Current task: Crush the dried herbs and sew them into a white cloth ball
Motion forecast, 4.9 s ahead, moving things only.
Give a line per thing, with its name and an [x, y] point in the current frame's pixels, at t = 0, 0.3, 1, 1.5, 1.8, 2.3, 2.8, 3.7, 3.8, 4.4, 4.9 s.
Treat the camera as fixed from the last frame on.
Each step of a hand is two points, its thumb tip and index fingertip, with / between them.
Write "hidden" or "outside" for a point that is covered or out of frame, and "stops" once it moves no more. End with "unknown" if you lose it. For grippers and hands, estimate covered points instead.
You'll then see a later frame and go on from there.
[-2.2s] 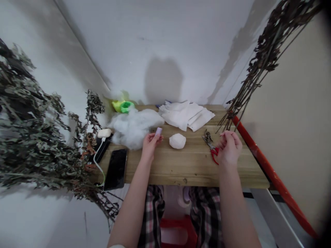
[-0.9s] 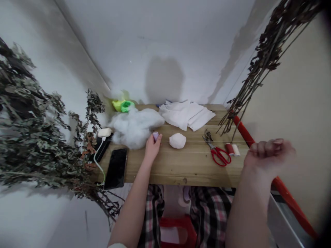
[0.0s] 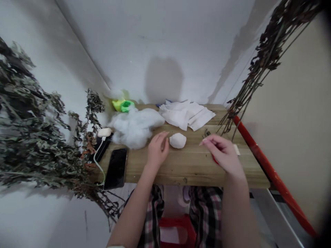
left hand: [169, 141]/[171, 134] [186, 147]/[183, 157] [143, 133]/[139, 144] [181, 145]/[186, 140] [184, 145]/[181, 153] [155, 135]/[150, 144] [146, 135]/[140, 144] [183, 133]/[181, 143] [183, 133]/[180, 143] [163, 140]/[160, 147] [176, 138]/[177, 132]
right hand: [203, 142]/[202, 146] [188, 145]/[192, 152] [203, 148]/[204, 151] [186, 151]/[188, 154] [184, 148]/[186, 153] [198, 145]/[198, 148] [209, 141]/[211, 145] [180, 139]/[179, 141] [180, 139]/[178, 141] [189, 137]/[190, 140] [186, 140]/[188, 142]

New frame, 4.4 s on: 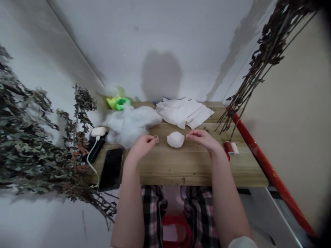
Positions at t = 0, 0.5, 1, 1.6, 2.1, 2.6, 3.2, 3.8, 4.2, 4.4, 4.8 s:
left hand: [160, 139]/[156, 147] [173, 137]/[175, 130] [167, 136]/[165, 144] [161, 134]/[162, 131] [179, 141]/[178, 144] [174, 143]/[175, 145] [178, 140]/[176, 140] [172, 135]/[175, 130] [163, 129]/[165, 128] [165, 130]/[167, 127] [175, 136]/[178, 131]
right hand: [187, 136]/[188, 138] [184, 139]/[186, 141] [190, 138]/[191, 141] [190, 139]/[191, 142] [184, 138]/[185, 140] [180, 132]/[182, 134] [184, 125]/[186, 128] [184, 125]/[185, 128] [187, 126]/[188, 129] [192, 130]/[193, 133] [192, 125]/[192, 129]

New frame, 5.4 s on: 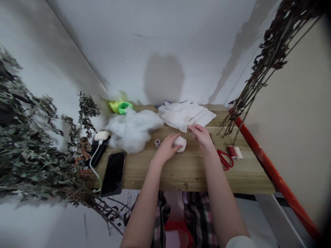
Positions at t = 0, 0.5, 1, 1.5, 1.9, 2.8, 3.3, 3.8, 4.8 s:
white cloth ball: [179, 144] [181, 146] [180, 146] [174, 142] [174, 139] [169, 132] [168, 130] [170, 130] [167, 128]
left hand: [181, 146]/[181, 135] [181, 151]/[181, 139] [181, 151]/[179, 139] [177, 147]/[174, 137] [175, 141]/[174, 134] [172, 130]/[168, 127] [171, 129]/[165, 125] [172, 129]/[167, 125] [171, 127]/[162, 124]
right hand: [189, 126]/[190, 129] [186, 126]/[188, 129] [186, 128]/[187, 131] [188, 127]/[189, 130] [185, 130]/[186, 133] [179, 143]/[178, 145] [181, 160]/[182, 164] [177, 143]/[176, 136] [193, 155]/[195, 160]

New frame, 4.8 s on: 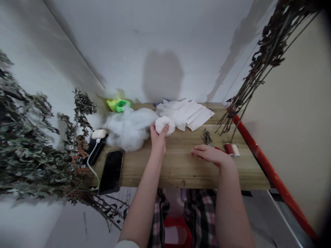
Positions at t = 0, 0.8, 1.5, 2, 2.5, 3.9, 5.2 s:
white cloth ball: [165, 126] [169, 126] [169, 127] [168, 128] [167, 131] [169, 139] [176, 147]
left hand: [169, 125]/[159, 122] [173, 126]/[164, 121] [170, 125]/[168, 120] [167, 127]/[165, 120] [167, 131]/[164, 121] [169, 140]/[171, 129] [181, 151]/[178, 141]
right hand: [191, 152]/[193, 157] [170, 140]/[171, 143] [168, 150]/[171, 153] [174, 147]/[175, 148] [183, 140]/[183, 141] [187, 138]/[187, 140] [187, 138]/[186, 144]

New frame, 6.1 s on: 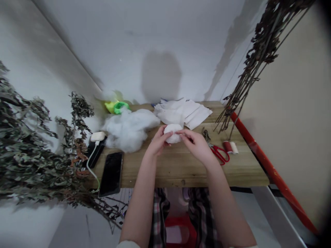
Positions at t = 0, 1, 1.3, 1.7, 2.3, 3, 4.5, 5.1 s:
white cloth ball: [173, 134] [173, 129] [173, 129] [174, 130] [174, 130] [172, 130] [171, 127] [172, 130]
left hand: [174, 132]/[172, 128] [170, 126]/[172, 124] [168, 126]/[173, 124] [167, 127]/[174, 123] [167, 127]/[176, 125] [166, 128]/[174, 124] [164, 127]/[172, 122] [166, 130]/[174, 125]
right hand: [181, 137]/[175, 134] [178, 142]/[175, 146] [178, 142]/[174, 146] [179, 143]/[176, 148] [184, 140]/[182, 146] [186, 138]/[184, 140] [179, 142]/[179, 142] [180, 142]/[177, 132]

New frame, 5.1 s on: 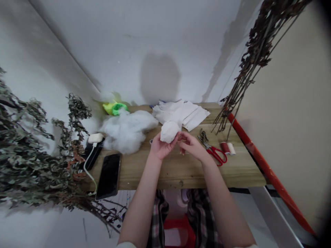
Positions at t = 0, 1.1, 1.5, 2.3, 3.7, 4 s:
white cloth ball: [170, 132] [165, 132] [170, 139] [175, 148] [170, 136] [171, 136]
left hand: [164, 132]/[172, 126] [160, 131]/[167, 125] [166, 135]/[171, 131] [178, 146]/[176, 138] [170, 132]/[168, 131] [170, 132]/[169, 132]
right hand: [178, 143]/[175, 134] [180, 139]/[183, 141] [185, 145]/[188, 149] [183, 133]/[182, 136] [179, 151]/[176, 155] [178, 151]/[174, 154]

